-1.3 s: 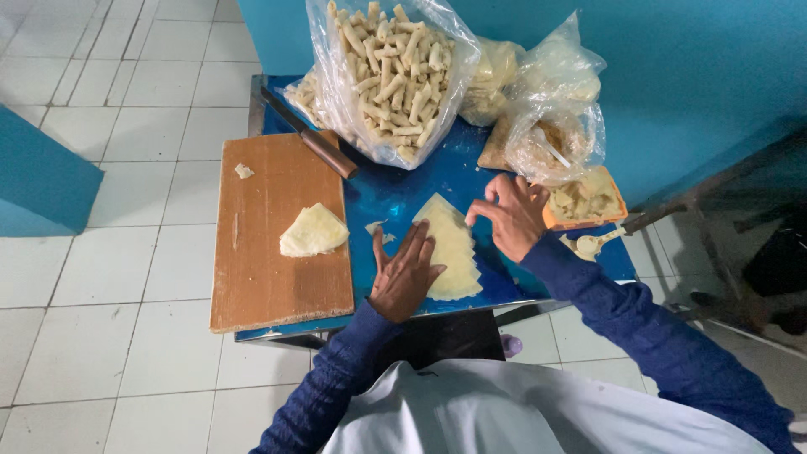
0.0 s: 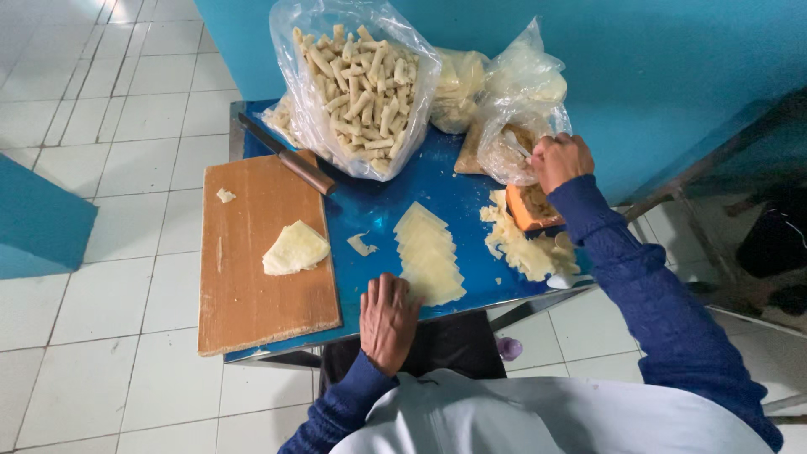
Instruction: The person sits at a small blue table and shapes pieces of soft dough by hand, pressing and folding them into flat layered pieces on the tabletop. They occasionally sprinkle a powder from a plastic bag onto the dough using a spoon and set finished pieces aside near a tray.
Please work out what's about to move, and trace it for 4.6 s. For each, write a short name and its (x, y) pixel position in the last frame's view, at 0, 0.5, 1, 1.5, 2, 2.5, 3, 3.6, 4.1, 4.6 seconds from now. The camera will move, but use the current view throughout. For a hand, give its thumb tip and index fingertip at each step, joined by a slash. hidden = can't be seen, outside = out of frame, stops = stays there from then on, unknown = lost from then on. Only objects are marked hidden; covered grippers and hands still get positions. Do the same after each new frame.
white plastic spoon: (523, 151) (522, 148) (527, 149) (529, 152) (544, 148) (547, 160) (464, 285) (455, 289) (483, 271) (532, 160)
left hand: (417, 301)/(405, 288) (415, 296)/(411, 291) (415, 296)/(413, 293) (412, 296)/(410, 290) (411, 298)/(408, 283) (412, 298)/(406, 289) (415, 296)/(400, 280) (419, 291)/(405, 272) (420, 290)/(408, 272) (427, 312)/(420, 279)
right hand: (529, 151)/(535, 149) (529, 147)/(534, 145) (541, 160)/(543, 150) (540, 145)/(541, 145) (569, 151)/(568, 147) (574, 171)/(571, 167) (499, 290)/(495, 284) (504, 302)/(486, 289) (527, 286)/(517, 275) (534, 186)/(528, 172)

